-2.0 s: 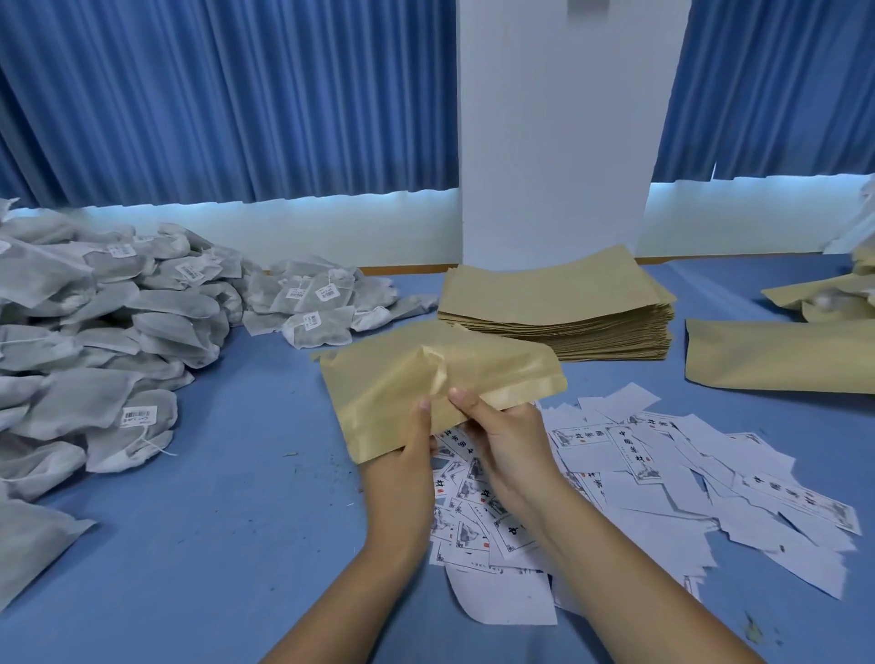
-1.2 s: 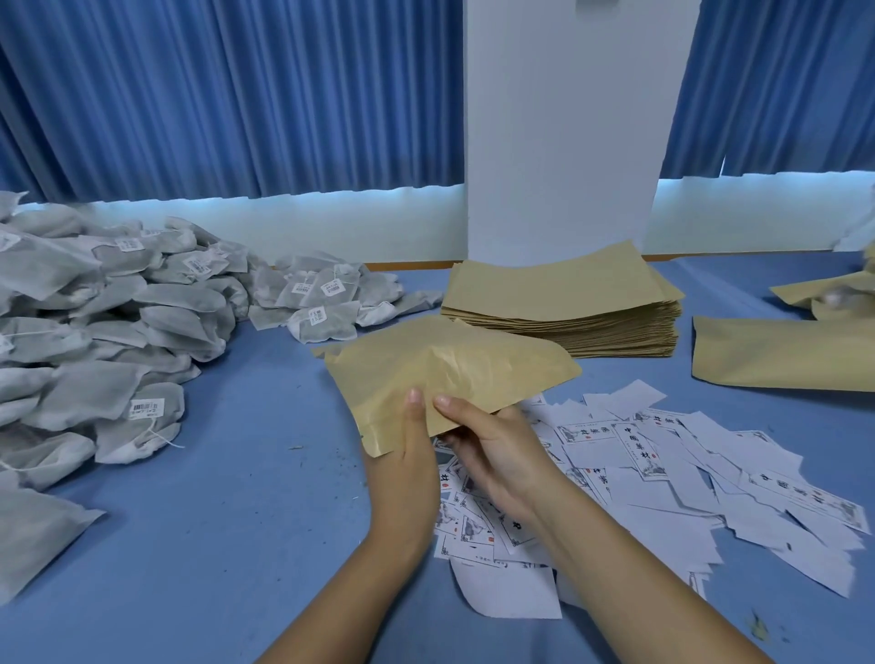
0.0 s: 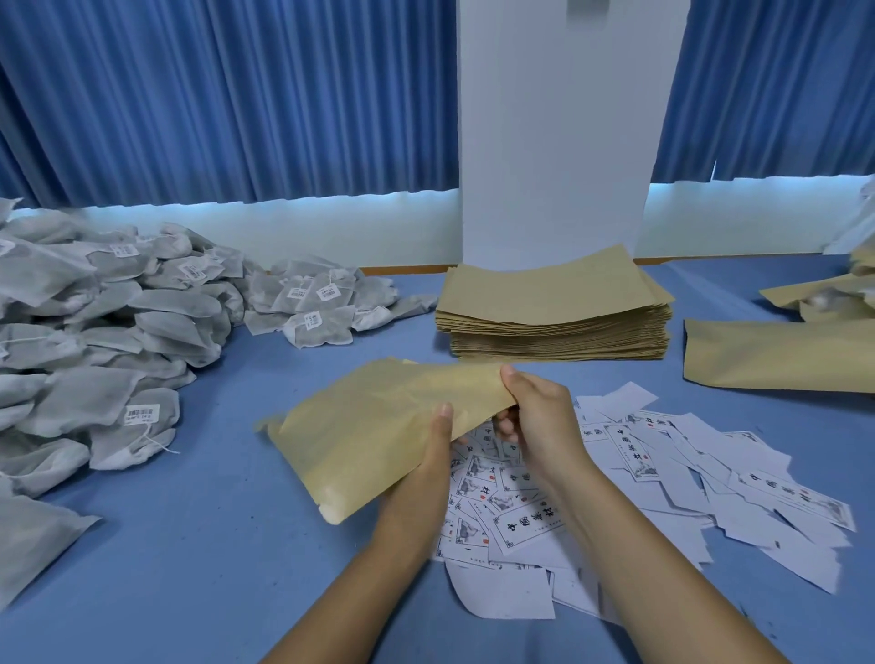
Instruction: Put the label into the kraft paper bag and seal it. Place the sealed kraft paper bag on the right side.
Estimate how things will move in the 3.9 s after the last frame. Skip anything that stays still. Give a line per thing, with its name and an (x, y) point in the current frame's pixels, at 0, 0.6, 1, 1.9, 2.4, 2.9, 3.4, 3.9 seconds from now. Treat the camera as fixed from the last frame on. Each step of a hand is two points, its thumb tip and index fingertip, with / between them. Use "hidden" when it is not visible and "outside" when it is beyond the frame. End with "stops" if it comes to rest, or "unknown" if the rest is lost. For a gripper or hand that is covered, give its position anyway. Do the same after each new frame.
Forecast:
kraft paper bag: (383, 427) (330, 386) (337, 396) outside outside outside outside hidden
kraft paper bag: (551, 290) (551, 290) (551, 290) (551, 290) (551, 290) (551, 290) (529, 298) (521, 297)
left hand: (450, 402)/(443, 390) (391, 381)/(396, 374) (295, 414)/(292, 380) outside outside outside (573, 324)/(568, 323) (545, 307)/(546, 306)
right hand: (501, 368)/(489, 390) (447, 368)/(437, 368) (430, 416)/(424, 417) outside outside outside (599, 378)/(588, 370) (607, 368)/(592, 361)

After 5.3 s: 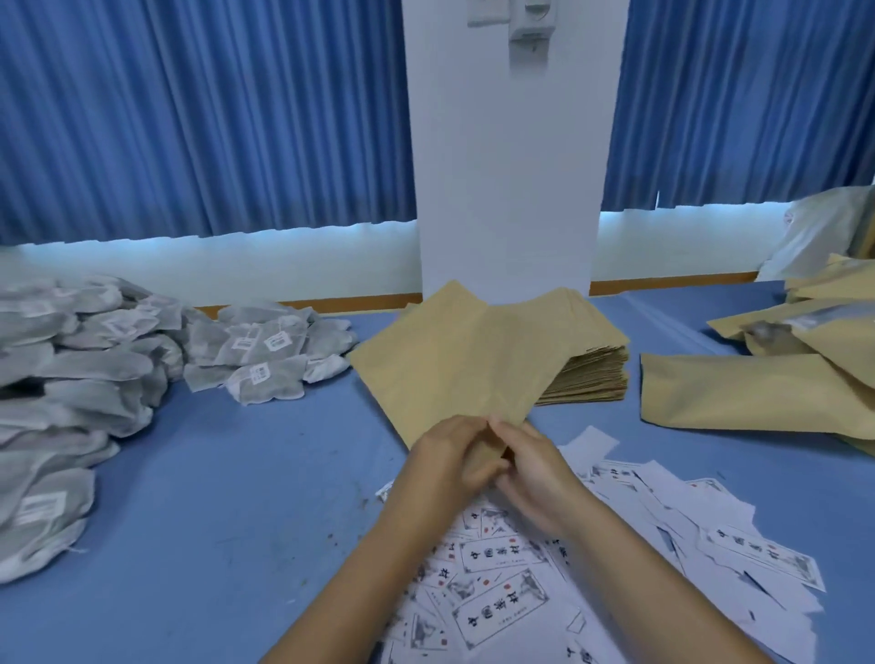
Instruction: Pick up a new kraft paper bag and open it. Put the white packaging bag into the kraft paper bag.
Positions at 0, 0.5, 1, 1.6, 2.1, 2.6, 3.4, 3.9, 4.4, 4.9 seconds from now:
kraft paper bag: (458, 367) (431, 370) (419, 364) (427, 381) (346, 351) (373, 255) (364, 266) (368, 266) (368, 279) (369, 279)
bunch of white sachets: hidden hidden hidden hidden hidden hidden (322, 367) (343, 385) (356, 413) (369, 372)
left hand: (507, 455)/(502, 417) (465, 446)/(461, 460) (449, 442)/(455, 449) (473, 416)/(464, 382) (428, 374)/(460, 356) (325, 287)/(343, 271) (304, 302)/(293, 293) (321, 352)/(312, 360) (315, 311)/(301, 310) (393, 337)/(380, 331)
right hand: (488, 420)/(469, 413) (476, 425)/(462, 412) (487, 440)/(469, 443) (499, 422)/(492, 443) (490, 413)/(472, 401) (436, 326)/(424, 310) (410, 308)/(405, 298) stops

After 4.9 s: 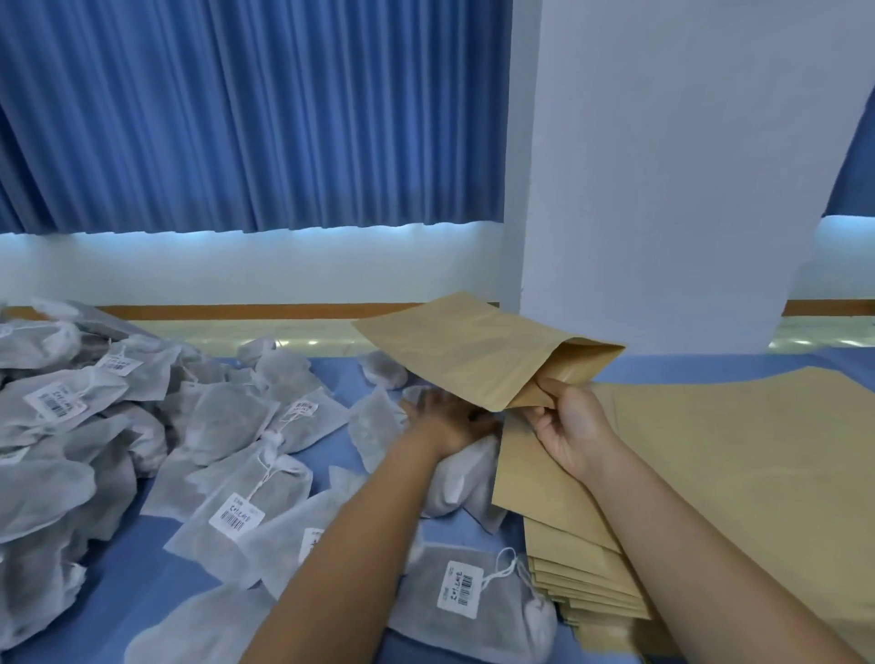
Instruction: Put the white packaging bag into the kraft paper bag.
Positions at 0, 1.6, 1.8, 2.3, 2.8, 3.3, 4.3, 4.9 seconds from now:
kraft paper bag: (485, 350) outside outside outside outside outside outside outside
bunch of white sachets: (458, 493) outside outside outside hidden hidden hidden hidden
left hand: (488, 417)/(463, 397) outside outside outside unknown
right hand: (533, 377)/(526, 361) outside outside outside outside outside outside outside

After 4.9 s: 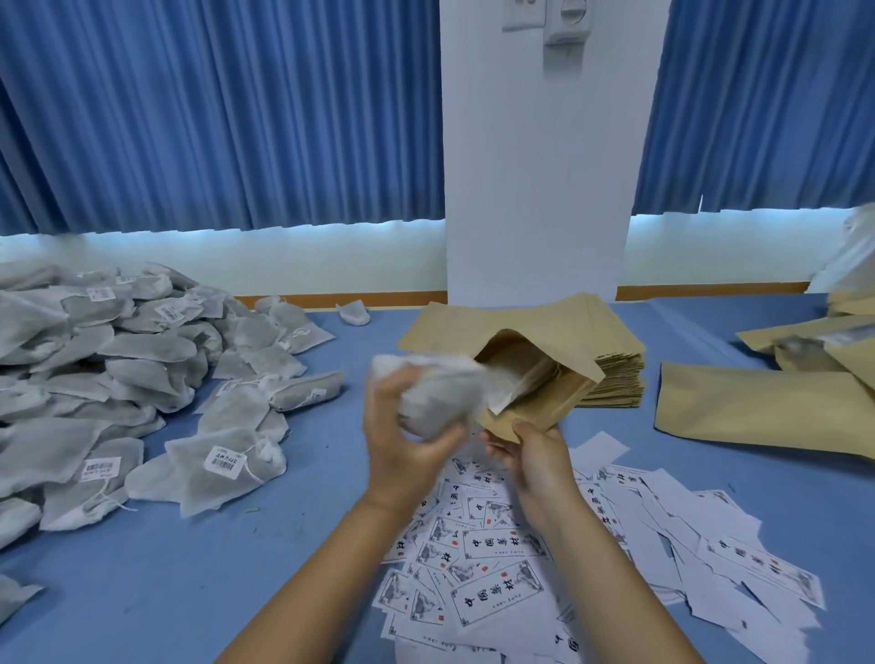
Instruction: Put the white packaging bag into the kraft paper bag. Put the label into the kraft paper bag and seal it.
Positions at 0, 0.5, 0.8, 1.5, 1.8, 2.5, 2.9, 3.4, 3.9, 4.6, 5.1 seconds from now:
kraft paper bag: (526, 370) (480, 351) (500, 360) (518, 369) (516, 366) (465, 366) (466, 376) (431, 404) (413, 430) (432, 387) (432, 388)
white sachet: (435, 392) (489, 380) (515, 374) (524, 378) (521, 377) hidden hidden hidden hidden hidden hidden
printed paper label: hidden hidden hidden (417, 486) (476, 463) (472, 414) (470, 389) hidden hidden hidden hidden
left hand: (466, 413)/(425, 371) (483, 371)/(474, 362) (510, 401)/(531, 367) (414, 499)/(409, 474) (484, 462)/(493, 452) (478, 377)/(448, 352) (428, 355)/(434, 316) (475, 467)/(473, 399) (516, 501)/(505, 501) (412, 433)/(419, 431) (419, 436)/(424, 435)
right hand: (510, 420)/(505, 412) (488, 428)/(482, 390) (500, 420)/(500, 391) (521, 422)/(505, 406) (516, 425)/(509, 418) (478, 434)/(469, 407) (485, 413)/(471, 425) (487, 430)/(484, 448) (497, 420)/(485, 436) (475, 449)/(477, 447) (470, 447)/(475, 452)

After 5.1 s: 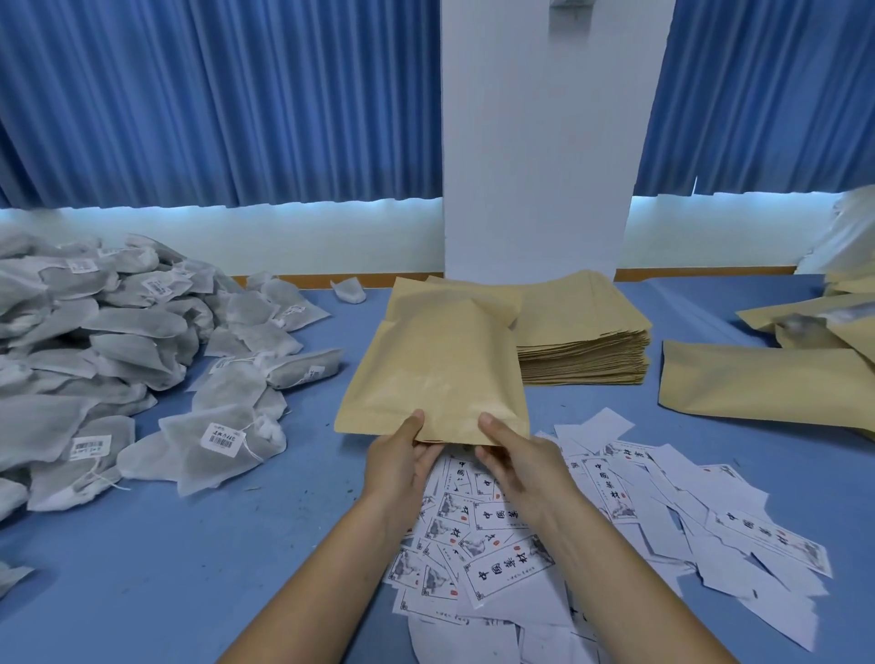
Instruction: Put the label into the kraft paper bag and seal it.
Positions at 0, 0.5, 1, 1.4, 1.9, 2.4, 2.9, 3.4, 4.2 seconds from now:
kraft paper bag: (437, 363) (450, 368) (458, 370) (477, 372) (483, 367) (488, 367) (481, 370) (466, 371) (445, 364)
left hand: (424, 412)/(429, 412) (445, 421)/(448, 417) (460, 424)/(466, 418) (452, 421)/(451, 425) (427, 415)/(429, 414) (412, 410)/(421, 420) (451, 419)/(450, 416) (451, 422)/(446, 419) (387, 413)/(404, 414)
right hand: (478, 423)/(483, 428) (488, 423)/(499, 418) (470, 427)/(475, 417) (467, 427)/(478, 419) (486, 416)/(504, 406) (477, 420)/(494, 409) (470, 426)/(484, 412) (472, 422)/(483, 407) (511, 411)/(501, 416)

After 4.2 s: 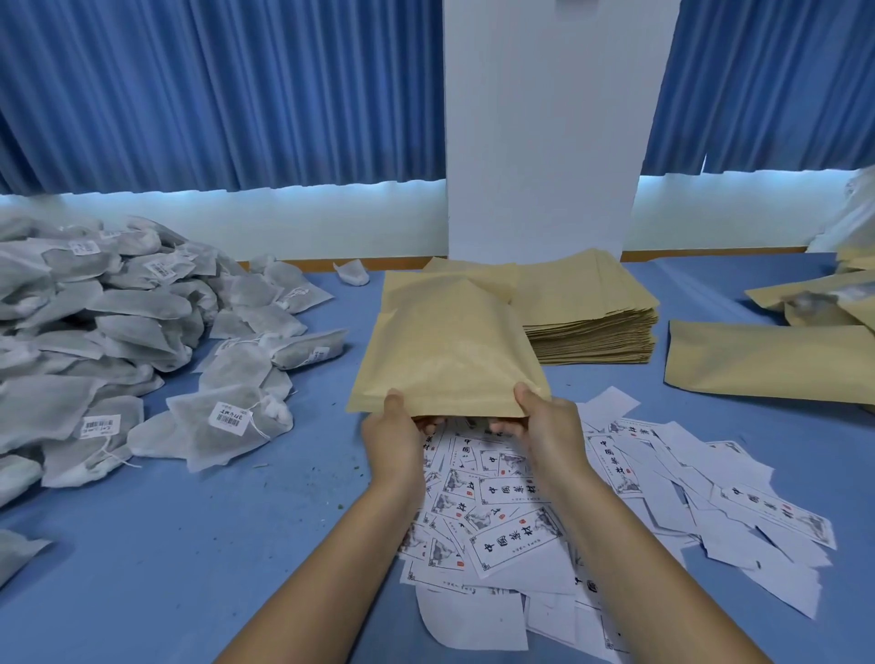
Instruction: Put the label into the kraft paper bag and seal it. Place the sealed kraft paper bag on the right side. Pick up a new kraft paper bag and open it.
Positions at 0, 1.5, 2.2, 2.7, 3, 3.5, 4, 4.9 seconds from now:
kraft paper bag: (450, 345) (651, 334) outside stops
kraft paper bag: (563, 288) (563, 288) (563, 288) (563, 288) (570, 276) (586, 300) (474, 322) (473, 347)
left hand: (393, 391)/(409, 392) (636, 375)/(631, 360) outside (552, 331)/(550, 294) (578, 326)/(568, 324) (493, 380)/(507, 364) (488, 394)/(497, 381) (481, 398)/(492, 353)
right hand: (517, 388)/(506, 393) (843, 462)/(794, 423) outside (615, 403)/(600, 395) (615, 406)/(603, 396) (545, 363)/(538, 342) (486, 401)/(476, 392) (501, 411)/(483, 392)

